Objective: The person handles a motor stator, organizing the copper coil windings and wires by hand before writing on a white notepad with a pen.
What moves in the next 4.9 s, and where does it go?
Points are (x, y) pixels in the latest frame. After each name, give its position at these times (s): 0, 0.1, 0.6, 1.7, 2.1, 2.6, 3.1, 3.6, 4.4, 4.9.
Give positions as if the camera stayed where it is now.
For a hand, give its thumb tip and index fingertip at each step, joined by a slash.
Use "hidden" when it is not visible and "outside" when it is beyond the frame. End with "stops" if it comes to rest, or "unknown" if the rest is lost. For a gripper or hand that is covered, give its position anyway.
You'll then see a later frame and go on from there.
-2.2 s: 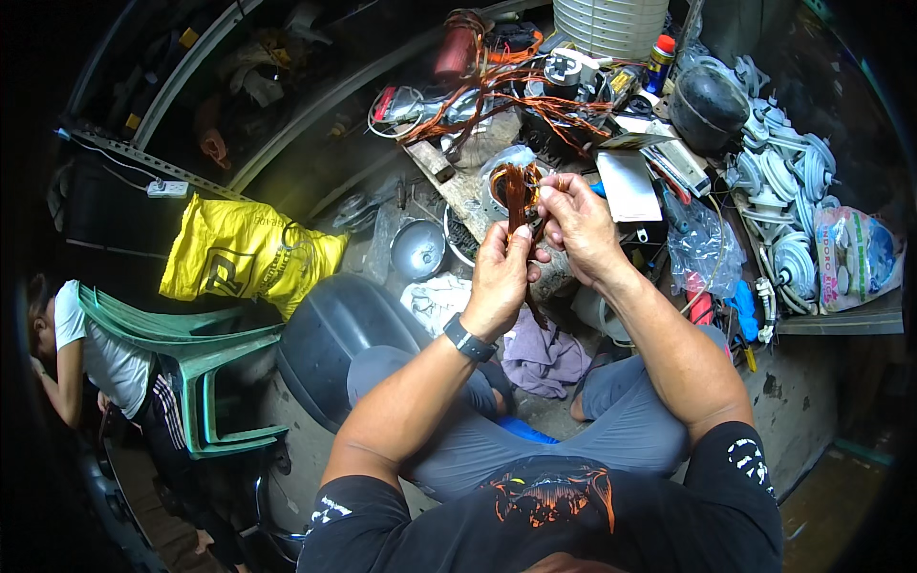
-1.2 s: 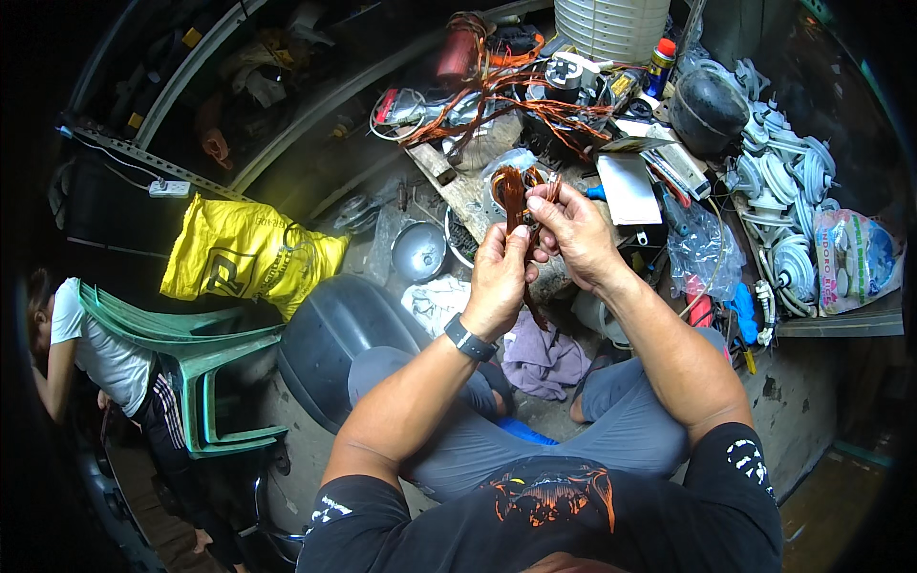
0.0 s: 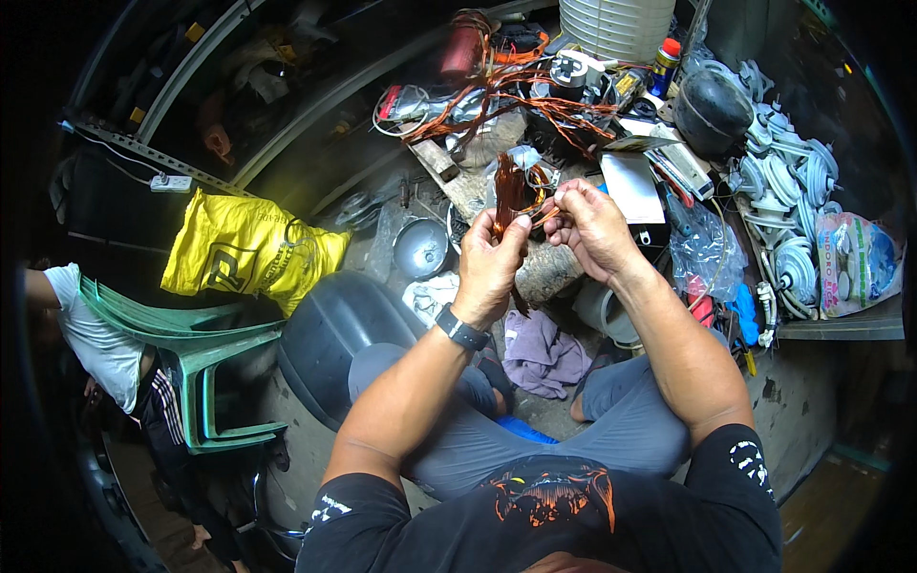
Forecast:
bundle of copper coil wire: (506, 212) (505, 211) (488, 217) (486, 211) (474, 208) (499, 215) stops
left hand: (520, 217)/(522, 218) (523, 218)/(524, 218) (496, 237)/(500, 232) (510, 216)/(505, 210) (494, 211)/(498, 213) (516, 225)/(519, 219) (517, 222)/(521, 220) stops
right hand: (559, 192)/(557, 196) (559, 189)/(555, 192) (536, 236)/(533, 235) (540, 221)/(541, 232) (647, 165)/(583, 140) (538, 203)/(532, 200) (534, 210)/(533, 210) stops

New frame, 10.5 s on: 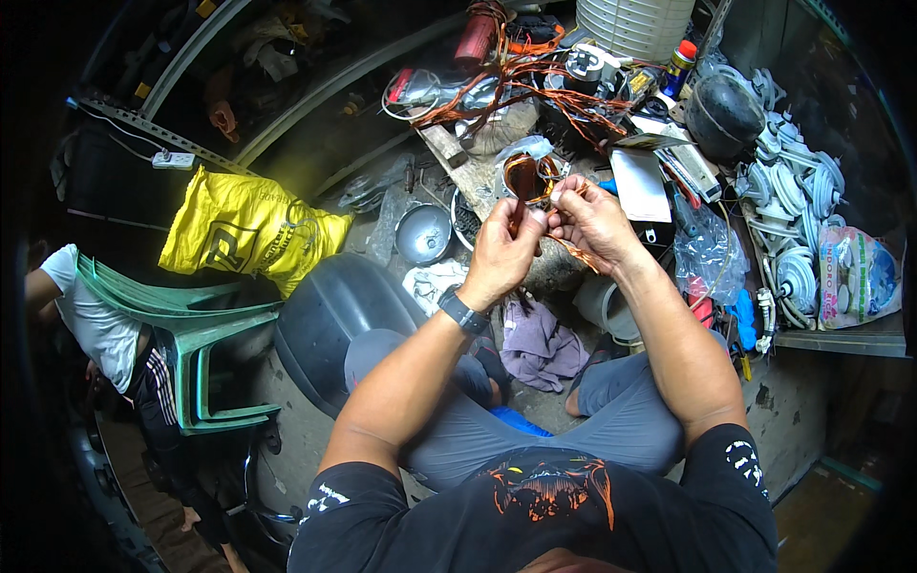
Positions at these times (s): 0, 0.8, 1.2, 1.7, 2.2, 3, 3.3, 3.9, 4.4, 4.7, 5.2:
bundle of copper coil wire: (519, 212) (512, 214) (515, 213) (507, 203) (541, 213) (532, 206) stops
left hand: (535, 208)/(531, 212) (513, 223)/(515, 218) (523, 230)/(522, 228) (519, 212)/(523, 218) (548, 226)/(554, 233) (539, 215)/(539, 213) (535, 212)/(540, 214) stops
right hand: (557, 191)/(559, 190) (553, 218)/(546, 222) (547, 230)/(547, 225) (559, 217)/(558, 217) (547, 216)/(549, 218) (541, 205)/(549, 206) stops

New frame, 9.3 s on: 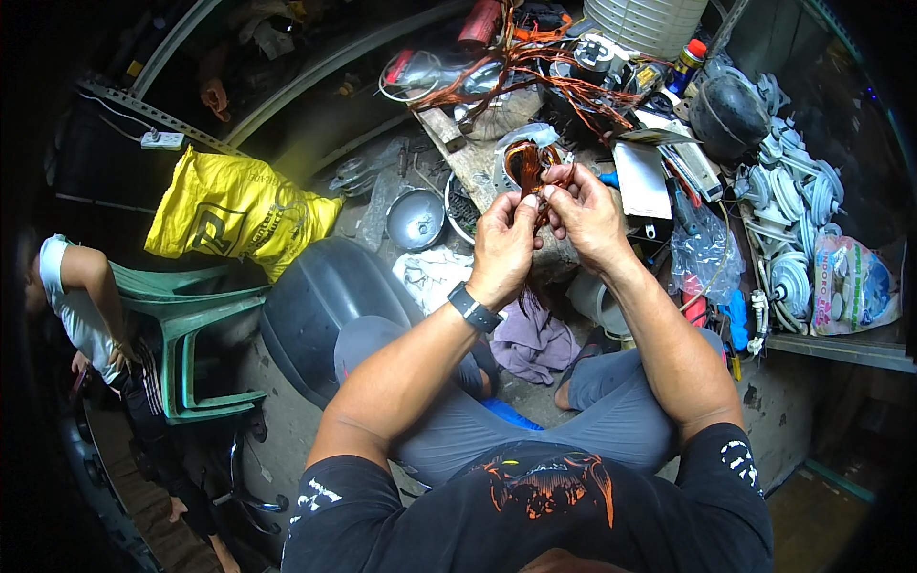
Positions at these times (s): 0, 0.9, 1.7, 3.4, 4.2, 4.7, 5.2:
bundle of copper coil wire: (530, 192) (530, 192) (536, 195) (526, 185) (516, 165) (513, 181) (540, 208)
right hand: (547, 186)/(546, 186) (545, 183)/(545, 186) (548, 184)/(550, 188) (571, 182)/(572, 176) (567, 190)/(567, 154) (566, 186)/(563, 187) (565, 214)/(570, 228)

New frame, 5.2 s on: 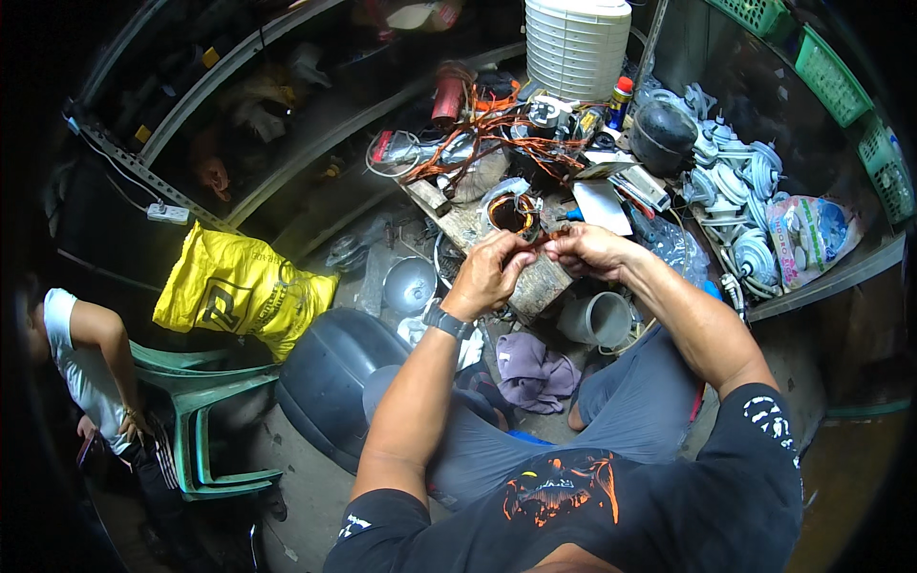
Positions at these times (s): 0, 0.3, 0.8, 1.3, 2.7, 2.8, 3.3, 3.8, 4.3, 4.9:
left hand: (529, 257)/(525, 248) (513, 244)/(517, 254) (529, 242)/(529, 244) (529, 247)/(533, 244) (535, 252)/(537, 252) (538, 258)/(537, 254) (527, 248)/(531, 244) stops
right hand: (544, 246)/(551, 257) (536, 242)/(538, 255) (551, 228)/(555, 207) (541, 240)/(538, 237) (538, 246)/(538, 247) (540, 246)/(540, 249) (544, 240)/(544, 239) (537, 243)/(538, 245) (538, 240)/(539, 231) (532, 241)/(532, 237)

